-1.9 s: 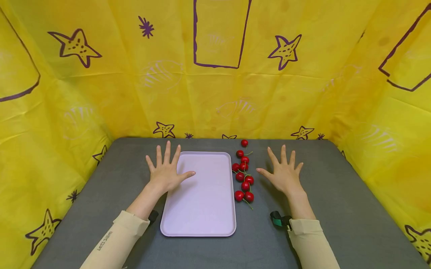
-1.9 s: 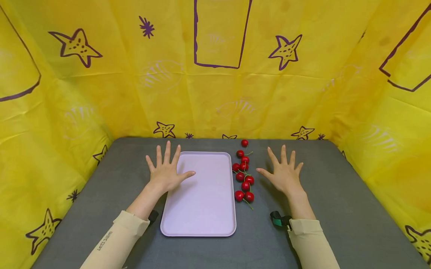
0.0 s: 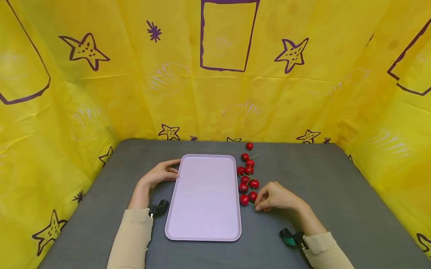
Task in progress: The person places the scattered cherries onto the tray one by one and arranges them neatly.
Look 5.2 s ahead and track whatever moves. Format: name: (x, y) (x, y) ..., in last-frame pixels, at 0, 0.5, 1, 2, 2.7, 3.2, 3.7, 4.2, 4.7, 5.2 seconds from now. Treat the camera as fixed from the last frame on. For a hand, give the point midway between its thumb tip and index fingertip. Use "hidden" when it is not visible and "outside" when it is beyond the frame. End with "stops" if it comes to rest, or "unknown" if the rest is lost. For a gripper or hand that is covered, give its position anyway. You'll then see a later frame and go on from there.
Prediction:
red cherry with stem: (244, 200) (244, 200) (243, 197) (217, 167) (193, 161) (188, 160) (186, 161) (188, 162) stops
right hand: (255, 211) (254, 211) (255, 204) (227, 175) (203, 167) (196, 166) (194, 166) (196, 165) (198, 164) (200, 162)

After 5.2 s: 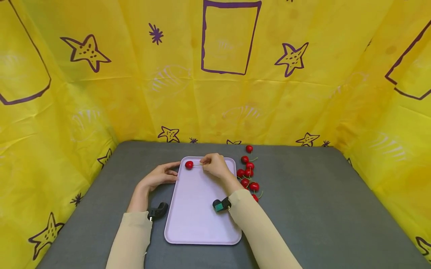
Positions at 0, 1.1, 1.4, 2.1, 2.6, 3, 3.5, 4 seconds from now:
right hand: (200, 164) (235, 144) (248, 153) (261, 179) (261, 189) (261, 193) stops

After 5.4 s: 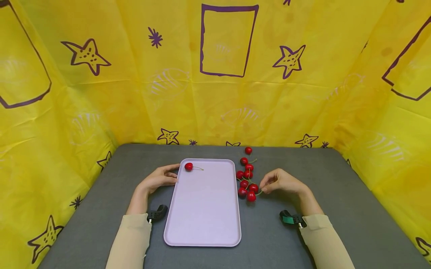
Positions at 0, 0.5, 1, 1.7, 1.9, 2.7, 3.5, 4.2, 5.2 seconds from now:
red cherry with stem: (251, 197) (243, 189) (231, 177) (212, 167) (207, 167) (191, 171) (187, 176) stops
right hand: (261, 191) (253, 182) (242, 174) (222, 166) (218, 167) (200, 172) (196, 175) (196, 174) (199, 170)

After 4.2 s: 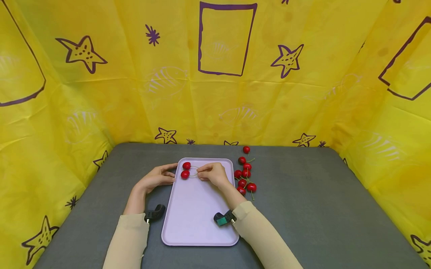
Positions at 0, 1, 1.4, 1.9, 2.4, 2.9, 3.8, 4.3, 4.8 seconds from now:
right hand: (194, 173) (197, 170) (201, 163) (223, 157) (240, 160) (247, 170) (246, 181) stops

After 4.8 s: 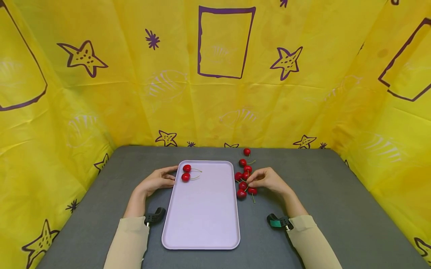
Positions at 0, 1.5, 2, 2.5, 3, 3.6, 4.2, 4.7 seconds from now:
dark red cherry with stem: (241, 194) (236, 186) (228, 181) (217, 180) (209, 180) (198, 178) (187, 181) (184, 183)
right hand: (246, 185) (245, 179) (238, 176) (228, 174) (218, 173) (207, 171) (196, 176) (193, 181)

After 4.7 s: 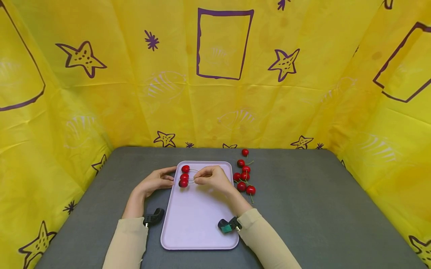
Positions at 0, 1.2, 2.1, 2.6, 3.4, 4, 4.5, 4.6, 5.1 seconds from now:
right hand: (192, 181) (192, 186) (194, 184) (200, 177) (231, 168) (249, 172) (251, 183) (251, 184) (250, 189)

